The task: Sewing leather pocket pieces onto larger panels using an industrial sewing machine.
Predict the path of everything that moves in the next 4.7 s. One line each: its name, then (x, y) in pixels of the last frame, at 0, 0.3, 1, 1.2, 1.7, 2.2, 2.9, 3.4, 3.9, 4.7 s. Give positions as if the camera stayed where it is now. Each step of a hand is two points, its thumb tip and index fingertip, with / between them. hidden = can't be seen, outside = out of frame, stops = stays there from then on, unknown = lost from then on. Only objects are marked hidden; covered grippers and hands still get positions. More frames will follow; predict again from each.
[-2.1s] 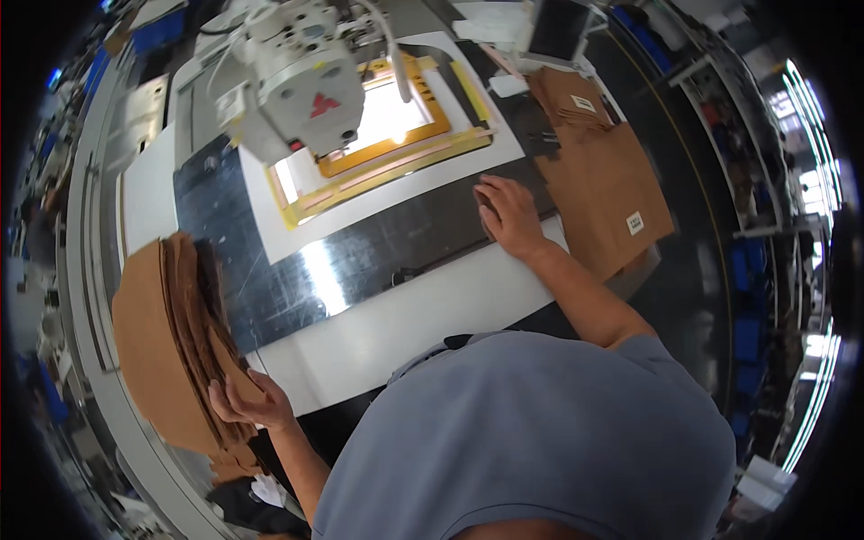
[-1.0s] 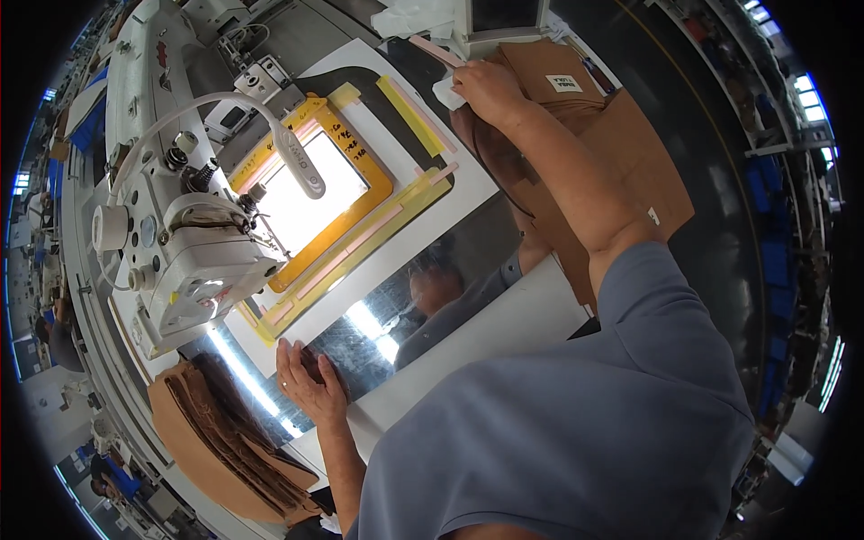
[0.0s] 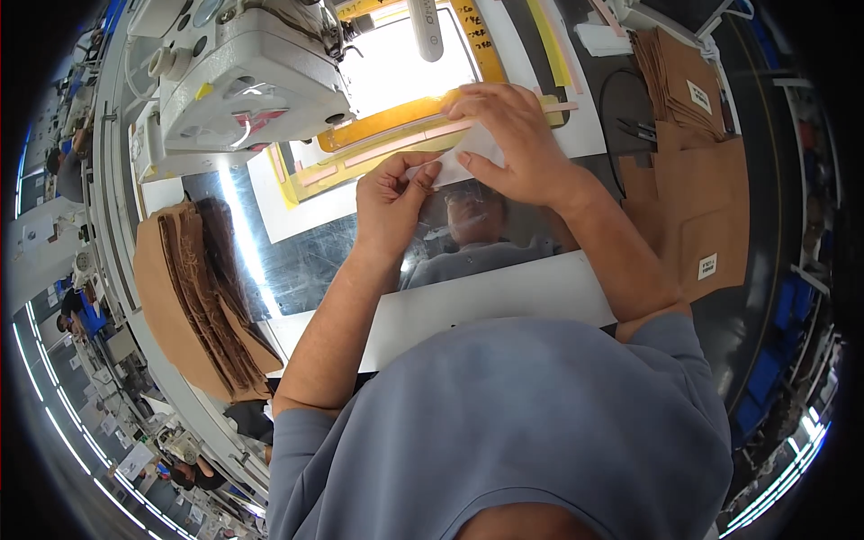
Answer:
thin white backing strip: (459, 155) (409, 162) (421, 136) (428, 133) (425, 129) (428, 121) (442, 120) hidden hidden hidden
left hand: (435, 166)/(435, 159) (369, 170)/(361, 163) (432, 206)/(378, 140) (441, 217)/(397, 147) (436, 215)/(391, 146) (437, 200)/(386, 136) (445, 194)/(387, 135) (444, 194)/(387, 134) (444, 191)/(386, 131) (447, 188)/(391, 126)
right hand: (451, 153)/(462, 134) (452, 146)/(466, 139) (464, 129)/(473, 114) (472, 126)/(482, 113) (484, 141)/(472, 123) (477, 145)/(479, 113) (491, 138)/(495, 107) (484, 138)/(500, 92) (476, 152)/(489, 99) (441, 153)/(457, 85)

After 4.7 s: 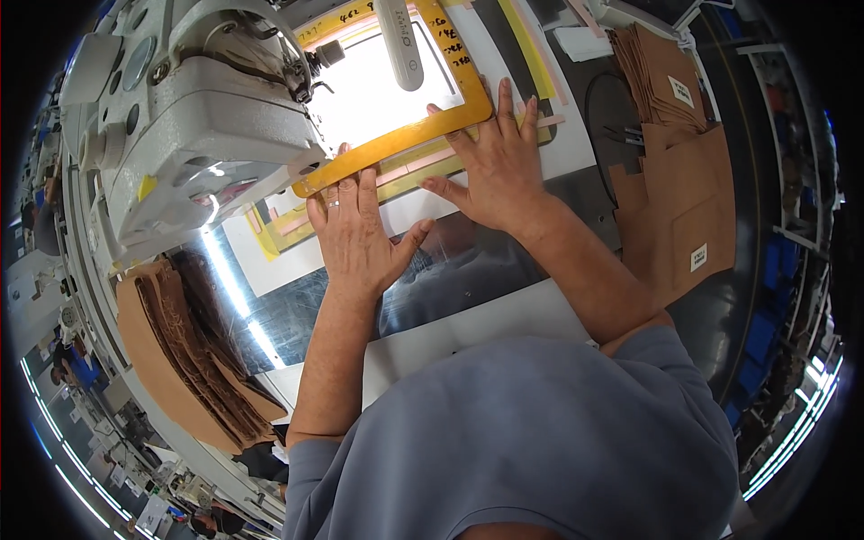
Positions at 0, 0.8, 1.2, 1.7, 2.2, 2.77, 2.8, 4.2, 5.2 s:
large brown leather panel: (151, 367) (151, 367) (175, 391) (175, 374) (267, 337) (425, 263) (426, 263) (426, 233) (409, 107)
left hand: (434, 220)/(367, 159) (353, 251)/(288, 218) (155, 346)/(147, 352) (157, 330)/(157, 331) (330, 400)/(331, 389) (335, 256)/(282, 241) (335, 255)/(281, 239) (297, 201)/(293, 210) (222, 178)/(214, 173)
right hand: (423, 182)/(432, 107) (451, 159)/(457, 111) (433, 260)/(418, 244) (460, 285)/(448, 271) (453, 240)/(412, 264) (500, 246)/(526, 189) (490, 255)/(512, 200) (497, 116)/(522, 124) outside

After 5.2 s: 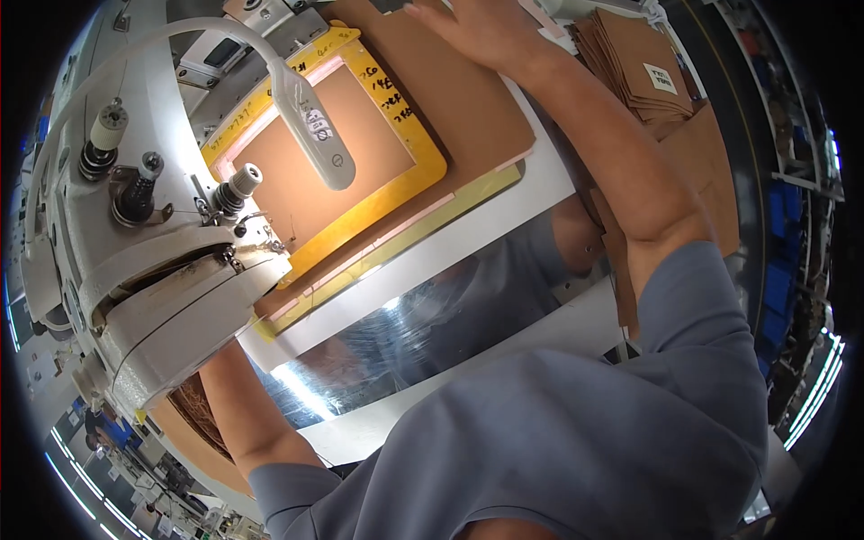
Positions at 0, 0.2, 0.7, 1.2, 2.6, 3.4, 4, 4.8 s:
large brown leather panel: (371, 155) (357, 157) (350, 145) (352, 149) (339, 147) (345, 146) (337, 137) (337, 137)
left hand: (207, 259)/(199, 253) (246, 292)/(232, 281) (307, 311)/(255, 280) (311, 323)/(251, 293) (317, 308)/(268, 287) (316, 307)/(267, 293) (315, 310)/(271, 290) (306, 310)/(267, 289)
right hand: (415, 13)/(423, 1) (480, 139)/(473, 96) unknown

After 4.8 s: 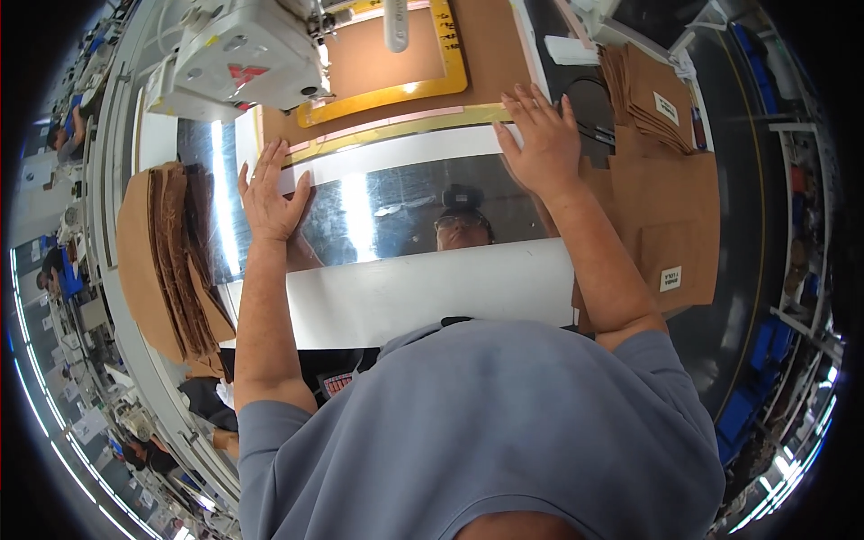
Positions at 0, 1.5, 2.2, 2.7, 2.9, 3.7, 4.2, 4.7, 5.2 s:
brown pocket piece with white label: (657, 92) (657, 92) (657, 92) (657, 92) (657, 92) (657, 92) (656, 90) (656, 93) (590, 77)
left hand: (305, 174)/(285, 144) (305, 177)/(287, 146) (300, 174)/(280, 147) (294, 179)/(276, 152) (293, 179)/(274, 151) (362, 203)/(344, 155) (359, 230)/(358, 212) (388, 220)/(387, 204) (459, 150)/(455, 130)

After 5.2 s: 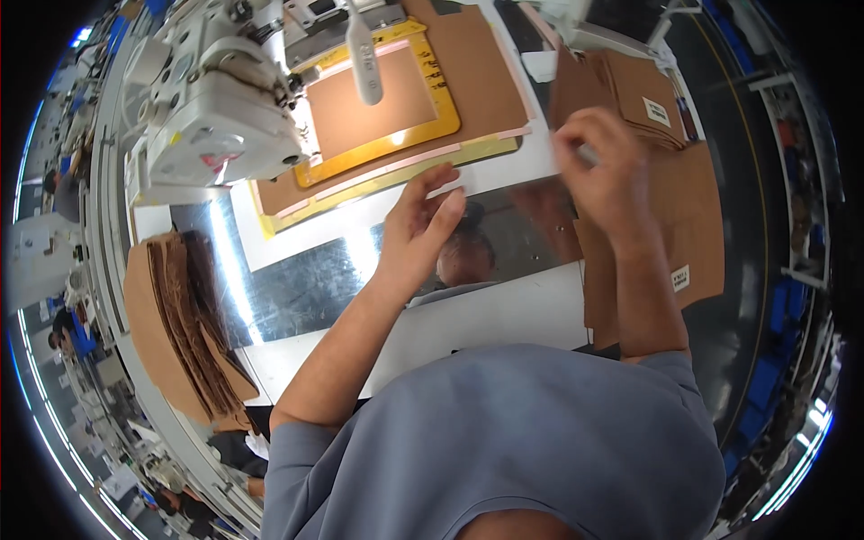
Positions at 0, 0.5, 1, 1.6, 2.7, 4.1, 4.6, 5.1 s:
brown pocket piece with white label: (578, 97) (442, 161) (377, 109) (376, 109) (371, 112) (352, 123) stops
left hand: (455, 195)/(448, 171) (392, 168)/(400, 159) (337, 170)/(332, 177) (347, 180)/(328, 159) (347, 190)/(326, 159) (349, 187)/(326, 158) (374, 189)/(335, 156) (377, 185)/(335, 154)
right hand: (551, 139)/(564, 139) (419, 112)/(435, 119) (342, 50)/(345, 54) (323, 70)/(329, 70) (317, 69)/(310, 68) (328, 132)/(316, 97) stops

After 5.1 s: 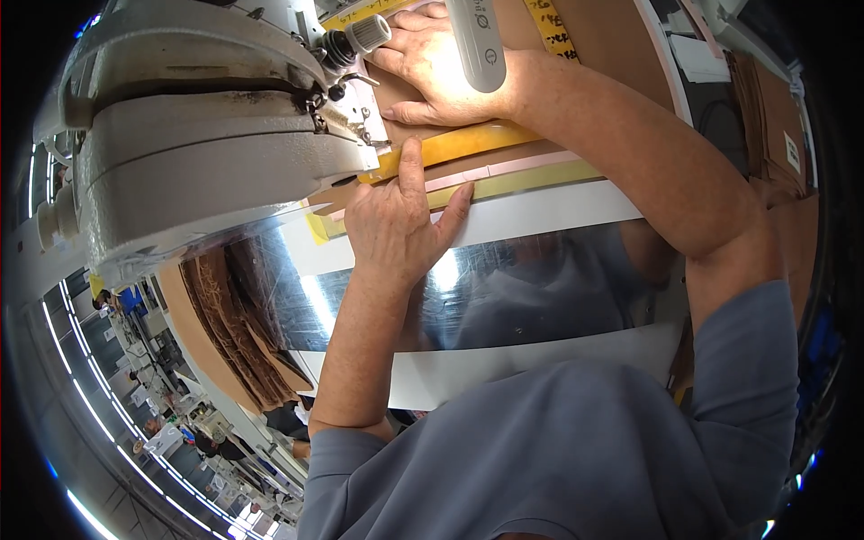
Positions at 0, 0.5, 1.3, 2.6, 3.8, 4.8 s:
brown pocket piece with white label: (432, 97) (433, 96) (464, 120) (473, 189) (476, 201) (488, 176)
left hand: (466, 186)/(406, 139) (467, 190)/(411, 144) (481, 237)/(425, 179) (487, 292)/(444, 245) (424, 215)/(410, 166) (461, 215)/(439, 152)
right hand: (394, 108)/(372, 50) (393, 108)/(370, 47) (411, 121)/(389, 87) (435, 186)/(419, 143) (455, 202)/(425, 157) (522, 192)/(523, 131)

